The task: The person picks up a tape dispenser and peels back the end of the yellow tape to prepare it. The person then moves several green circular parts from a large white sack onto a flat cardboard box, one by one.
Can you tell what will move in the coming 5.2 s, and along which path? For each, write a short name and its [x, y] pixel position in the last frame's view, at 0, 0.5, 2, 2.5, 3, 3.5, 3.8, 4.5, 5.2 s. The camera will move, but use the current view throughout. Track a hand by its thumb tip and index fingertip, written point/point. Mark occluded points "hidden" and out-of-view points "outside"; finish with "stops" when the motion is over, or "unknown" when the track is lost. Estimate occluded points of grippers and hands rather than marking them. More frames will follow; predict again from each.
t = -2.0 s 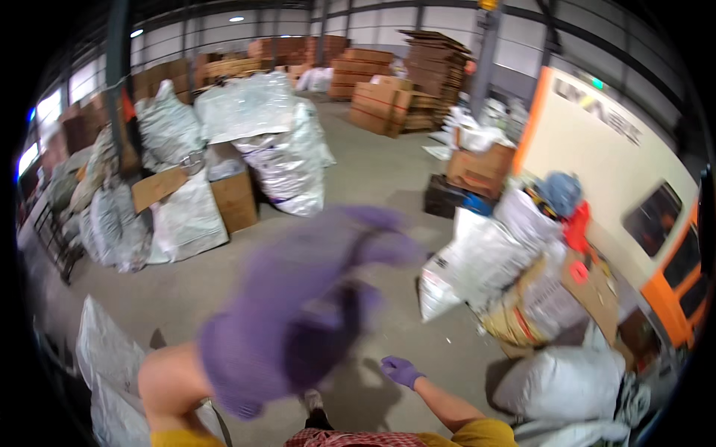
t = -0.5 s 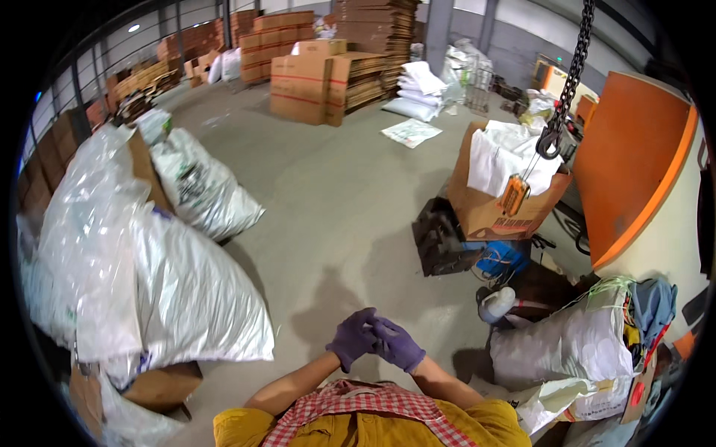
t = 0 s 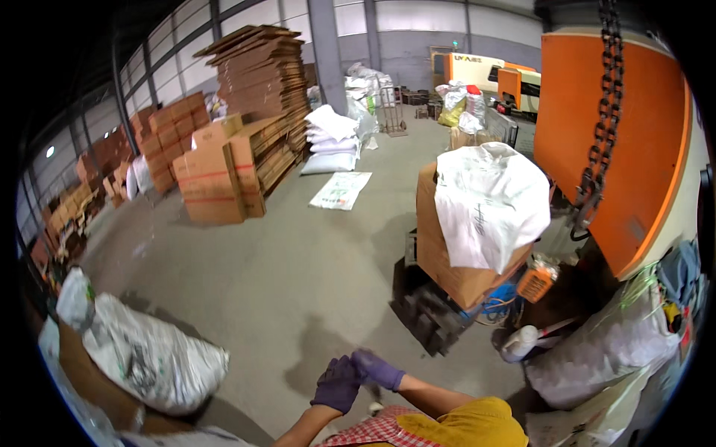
purple work gloves: hidden hidden [420, 142] [401, 127] [417, 111] [425, 103] [428, 101] [449, 96] [474, 99]
left hand: [359, 376]/[361, 360] [330, 279]/[338, 271] [405, 141]/[411, 140] [402, 128]/[404, 131] [419, 115]/[420, 115] [426, 108]/[426, 108] [429, 106]/[429, 105] [450, 102]/[452, 101] [474, 102]/[476, 101]
right hand: [357, 362]/[350, 367] [333, 265]/[328, 271] [434, 147]/[433, 148] [410, 125]/[410, 127] [421, 115]/[421, 119] [427, 104]/[426, 104] [428, 101]/[427, 103] [449, 98]/[450, 100] [474, 101]/[474, 102]

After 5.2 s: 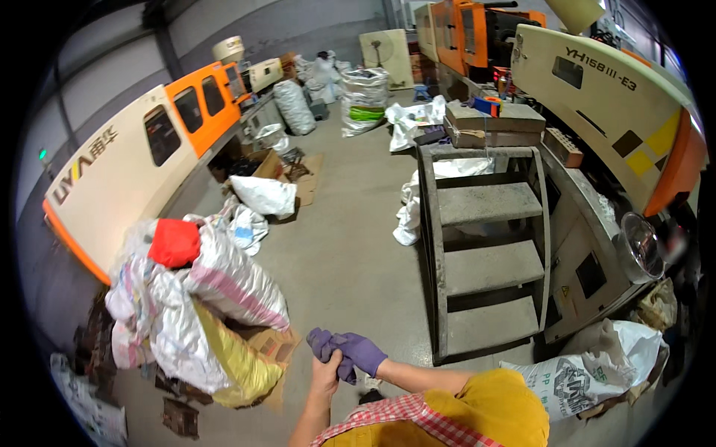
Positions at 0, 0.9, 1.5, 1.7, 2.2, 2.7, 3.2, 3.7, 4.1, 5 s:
tape dispenser with yellow tape: [488, 106] [488, 106] [488, 106] [488, 106] [498, 116] [499, 99] [482, 243] outside outside hidden
purple work gloves: [329, 348] [334, 164] [455, 102] [456, 102] [456, 102] [456, 102] [456, 102] hidden hidden hidden
left hand: [333, 346]/[319, 331] [329, 158]/[327, 158] [458, 134]/[472, 117] [471, 121]/[480, 109] [491, 125]/[498, 117] [495, 111]/[495, 101] [493, 234]/[486, 232] [451, 445]/outside outside unknown
right hand: [332, 344]/[324, 342] [424, 173]/[419, 170] [447, 196]/[454, 196] [443, 217]/[453, 222] [423, 232]/[432, 241] [426, 237]/[438, 243] [392, 303]/[403, 307] outside unknown

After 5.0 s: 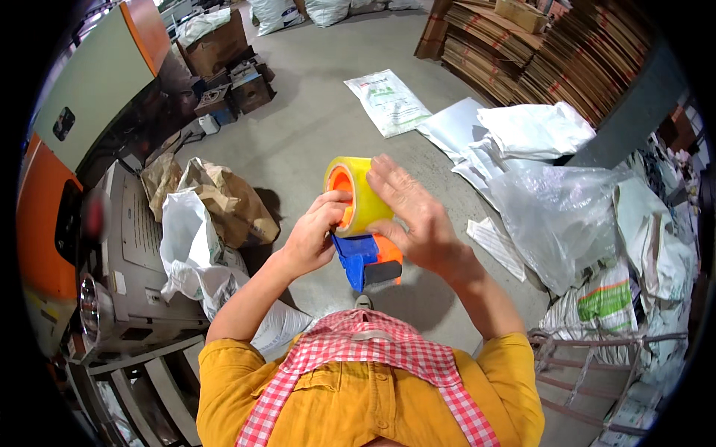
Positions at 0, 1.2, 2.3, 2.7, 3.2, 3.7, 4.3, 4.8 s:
tape dispenser with yellow tape: [361, 219] [300, 27] outside outside outside outside outside outside
left hand: [337, 232]/[348, 219] [294, 57]/[298, 47] [291, 13]/[286, 10] [283, 5]/[280, 2] [283, 3]/[280, 0] outside outside [253, 1]/outside
right hand: [372, 225]/[371, 175] [309, 37]/[289, 29] outside/[285, 2] outside outside outside outside outside

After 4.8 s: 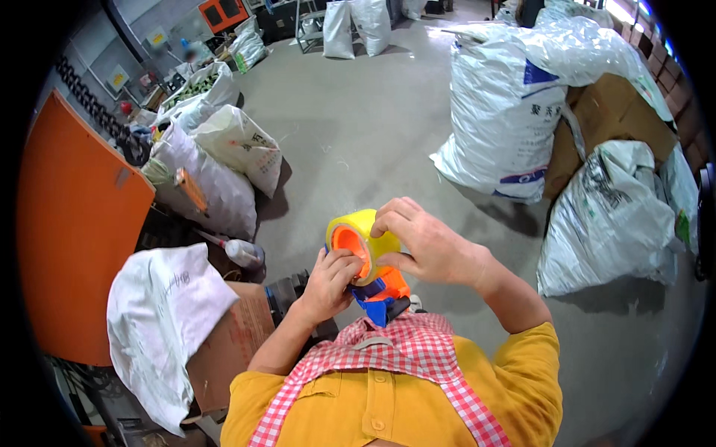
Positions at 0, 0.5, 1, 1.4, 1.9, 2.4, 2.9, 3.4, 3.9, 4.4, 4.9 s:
tape dispenser with yellow tape: [368, 259] [350, 126] [340, 72] [342, 46] [312, 38] [289, 31] [276, 25] [264, 23] [253, 25] [243, 28] [226, 34]
left hand: [349, 285]/[362, 263] [347, 163]/[347, 134] [342, 98]/[338, 78] [344, 65]/[340, 51] [316, 51]/[310, 43] [292, 42]/[289, 34] [279, 33]/[276, 28] [266, 27]/[263, 28] [258, 27]/[251, 30] [245, 32]/[242, 36] [229, 35]/[223, 34]
right hand: [384, 260]/[378, 234] [373, 129]/[365, 112] [356, 73]/[346, 61] [348, 40]/[342, 30] [317, 32]/[314, 27] [294, 26]/[290, 22] [279, 22]/[275, 19] [264, 19]/[259, 20] [254, 18]/[249, 23] [243, 20]/[238, 27] [227, 31]/[223, 33]

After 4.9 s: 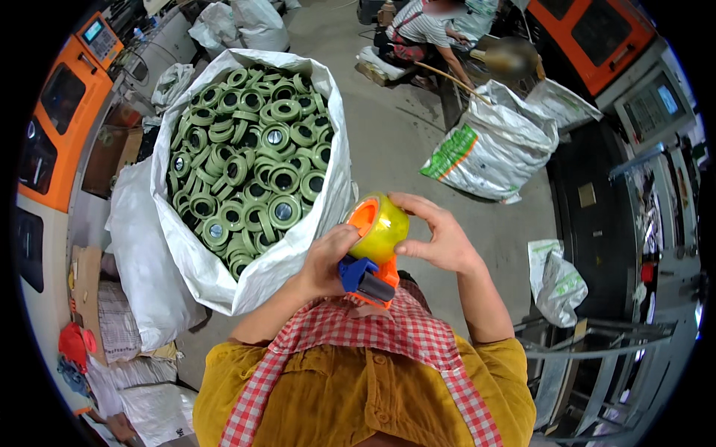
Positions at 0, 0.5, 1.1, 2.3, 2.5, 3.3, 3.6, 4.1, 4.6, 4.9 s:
tape dispenser with yellow tape: [375, 246] [369, 100] [340, 31] outside outside [207, 18] [197, 24] [169, 40] [161, 59] [151, 67]
left hand: [369, 272]/[362, 231] [377, 134]/[359, 100] [347, 49]/[336, 34] [283, 1]/outside [269, 5]/[256, 3] [217, 20]/[205, 20] [208, 25]/[196, 26] [176, 42]/[168, 45] [160, 60]/[157, 63] [155, 62]/[148, 72]
right hand: [395, 243]/[394, 198] [382, 93]/[379, 83] [348, 27]/[346, 18] outside outside [210, 13]/[199, 15] [199, 19]/[190, 21] [170, 35]/[168, 34] [155, 63]/[154, 63] [192, 80]/[192, 83]

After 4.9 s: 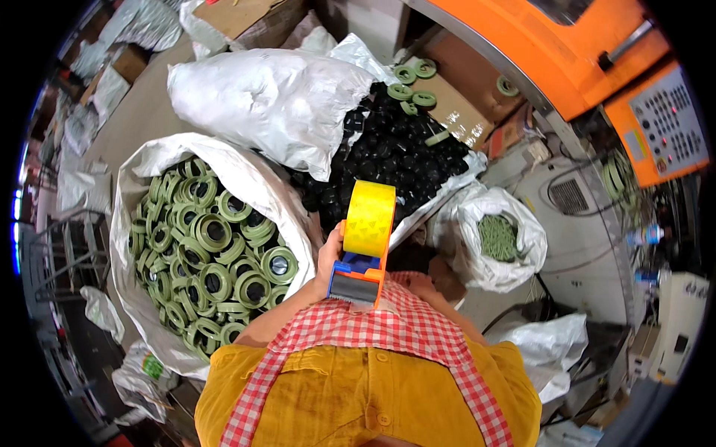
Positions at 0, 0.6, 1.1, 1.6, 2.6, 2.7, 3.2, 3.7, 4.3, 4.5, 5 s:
tape dispenser with yellow tape: [365, 239] [431, 176] [409, 198] [415, 242] [403, 266] [404, 265] [404, 263] [401, 266] [404, 261] stops
left hand: [371, 258]/[359, 223] [448, 195]/[424, 167] [411, 216]/[402, 198] [397, 255]/[395, 246] [406, 281]/[406, 247] [407, 279]/[407, 246] [411, 280]/[408, 253] [404, 275]/[399, 255] [397, 269]/[401, 256] [398, 268]/[402, 256] [403, 271]/[409, 257]
right hand: [399, 283]/[404, 278] [444, 221]/[441, 207] [409, 217]/[406, 199] [416, 250]/[414, 243] [408, 268]/[405, 268] [408, 267]/[405, 267] [409, 267]/[408, 267] [406, 270]/[405, 270] [407, 264]/[405, 264] stops

